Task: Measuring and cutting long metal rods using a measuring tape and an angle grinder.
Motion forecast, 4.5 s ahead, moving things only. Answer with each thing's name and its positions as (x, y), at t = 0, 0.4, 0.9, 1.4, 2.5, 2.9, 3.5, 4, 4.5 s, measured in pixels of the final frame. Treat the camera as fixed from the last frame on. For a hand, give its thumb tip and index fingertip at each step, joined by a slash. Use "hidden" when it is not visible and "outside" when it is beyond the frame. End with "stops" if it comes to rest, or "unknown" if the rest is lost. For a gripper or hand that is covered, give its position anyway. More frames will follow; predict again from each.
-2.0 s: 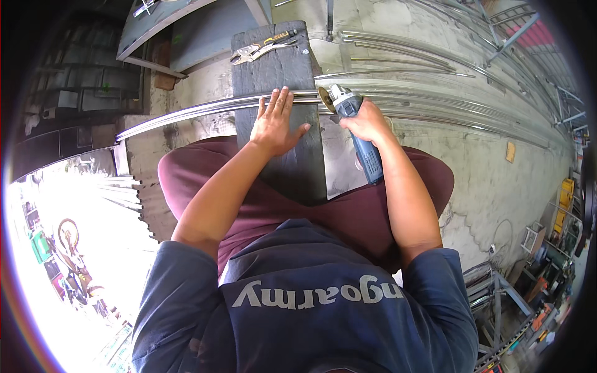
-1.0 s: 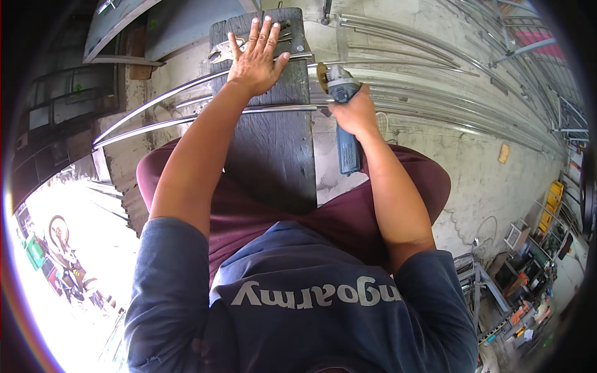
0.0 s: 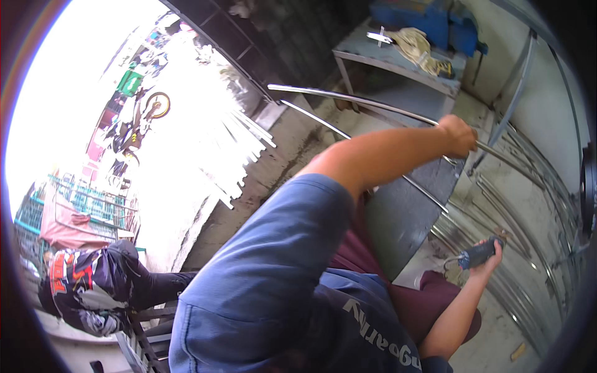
blue angle grinder: (479, 253) (482, 255) (477, 248) (443, 249) (421, 243) (424, 241) (421, 241) stops
short steel tube: (424, 119) (423, 117) (333, 162) (239, 184) (225, 203) (221, 197) (216, 189) (213, 187) (212, 187)
left hand: (473, 155)/(469, 146) (473, 153)/(474, 148) (363, 176)/(355, 163) (231, 180)/(234, 177) (229, 209)/(229, 211) (232, 202)/(233, 203) (246, 212)/(227, 201) (241, 205)/(227, 203) (241, 205)/(225, 203)
right hand: (497, 240)/(489, 239) (500, 238)/(492, 239) (490, 228)/(484, 229) (445, 238)/(445, 235) (429, 247)/(433, 238) (429, 246)/(436, 240) (426, 247)/(435, 237) stops

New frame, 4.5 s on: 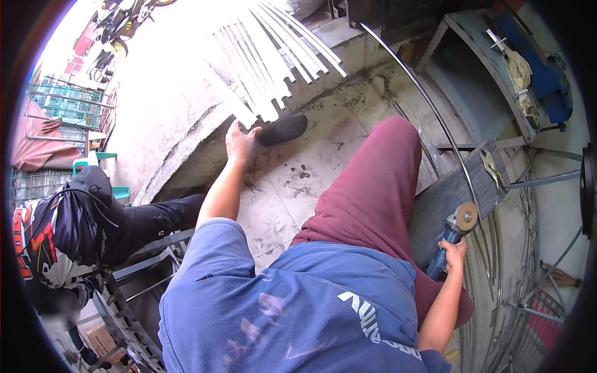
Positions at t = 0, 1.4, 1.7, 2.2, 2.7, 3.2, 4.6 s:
short steel tube: (436, 112) (461, 134) (485, 144) (423, 158) (293, 114) (225, 121) (213, 115)
left hand: (259, 128)/(237, 120) (456, 133)/(457, 129) (484, 148)/(488, 142) (425, 174)/(435, 148) (300, 98)/(301, 92) (229, 113)/(225, 112) (440, 212)/(459, 170)
right hand: (442, 242)/(451, 233) (452, 241)/(462, 237) (484, 238)/(496, 231) (504, 258)/(486, 254) (420, 209)/(429, 180) (511, 244)/(513, 238) (446, 186)/(458, 195)

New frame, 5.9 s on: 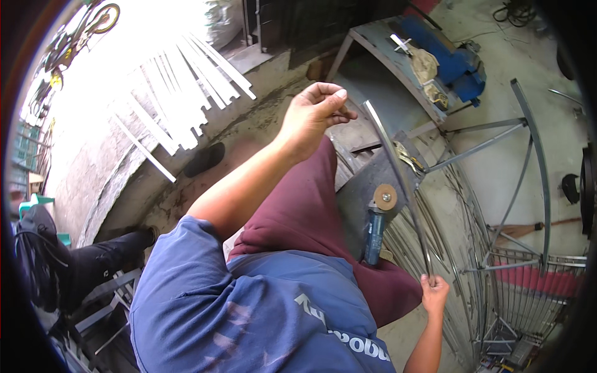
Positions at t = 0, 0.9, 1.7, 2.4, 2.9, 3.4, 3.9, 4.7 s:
short steel tube: (142, 148) (142, 148) (142, 148) (137, 135) hidden hidden hidden hidden
short steel tube: (408, 191) (265, 125) (151, 134) (144, 131) hidden hidden hidden hidden
thin steel rod: hidden hidden hidden hidden (422, 231) (422, 231) (422, 231) (406, 231)
left hand: (341, 92)/(341, 92) (293, 131)/(285, 130) (159, 144)/(140, 147) (147, 142)/(143, 146) (184, 127)/(171, 118) (326, 119)/(337, 107) (423, 204)/(429, 206) (372, 201)/(377, 200)
right hand: (423, 274)/(431, 288) (306, 177)/(312, 166) (439, 242)/(440, 242) (437, 264)/(439, 263) (419, 270)/(423, 271) (400, 250)/(405, 252) (379, 235)/(384, 236) (386, 230)/(391, 236)

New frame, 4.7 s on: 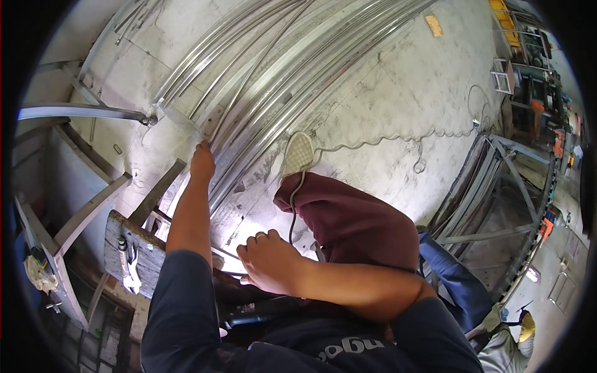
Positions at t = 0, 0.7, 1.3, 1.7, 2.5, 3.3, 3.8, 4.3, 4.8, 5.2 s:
thin steel rod: (250, 75) (266, 46) (272, 38) (275, 48) (275, 48) hidden hidden hidden hidden hidden
left hand: (207, 155)/(204, 145) (202, 159)/(200, 155) (193, 93)/(188, 78) (151, 325)/(131, 325) (246, 364)/(231, 353) (252, 357)/(239, 347) (250, 357)/(237, 350) (251, 356)/(238, 349) (248, 365)/(231, 353) (251, 366)/(237, 357)
right hand: (247, 277)/(253, 255) (247, 265)/(251, 253) (239, 252)/(241, 241) (231, 244)/(219, 232) (250, 243)/(250, 226) (266, 229)/(259, 196) (257, 224)/(250, 189) (259, 231)/(253, 197) (256, 237)/(257, 209) (267, 206)/(254, 191)

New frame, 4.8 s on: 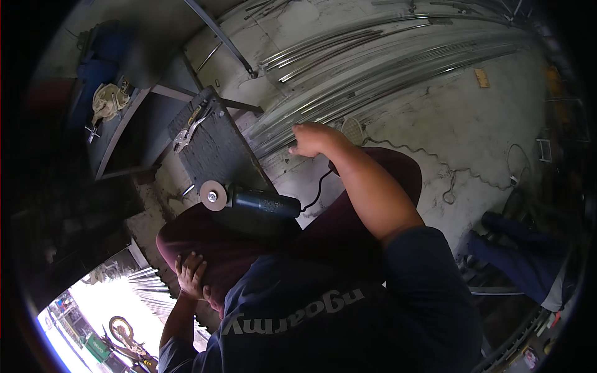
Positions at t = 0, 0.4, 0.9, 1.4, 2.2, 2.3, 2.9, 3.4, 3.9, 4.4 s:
long steel tube: (392, 93) (392, 93) (392, 93) (369, 108) (355, 118) (353, 118) (352, 119) (353, 115) (371, 110) (365, 113)
left hand: (210, 283)/(204, 261) (211, 283)/(206, 264) (209, 103)/(190, 89) (215, 108)/(203, 94) (214, 109)/(203, 94) (214, 109)/(203, 94) (214, 109)/(202, 94) stops
right hand: (292, 152)/(301, 138) (310, 131)/(305, 124) (326, 114)/(352, 115) (324, 118)/(343, 122) (311, 133)/(312, 138) (311, 133)/(312, 138) (312, 128)/(316, 137) (305, 133)/(310, 144) (309, 132)/(314, 144) (311, 134)/(328, 143)

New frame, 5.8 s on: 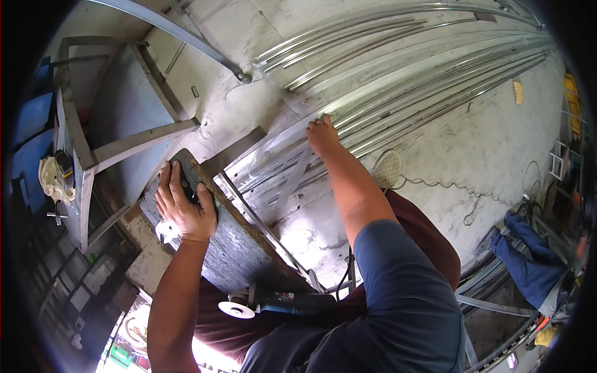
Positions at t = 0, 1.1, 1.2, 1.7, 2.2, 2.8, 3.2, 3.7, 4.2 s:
right hand: (313, 136)/(312, 132) (287, 84)/(282, 61) (287, 89)/(280, 66) (323, 96)/(321, 83) (313, 151)/(313, 128) (325, 137)/(323, 136) (320, 116)/(313, 113) (318, 174)/(315, 161) (310, 173)/(307, 167)

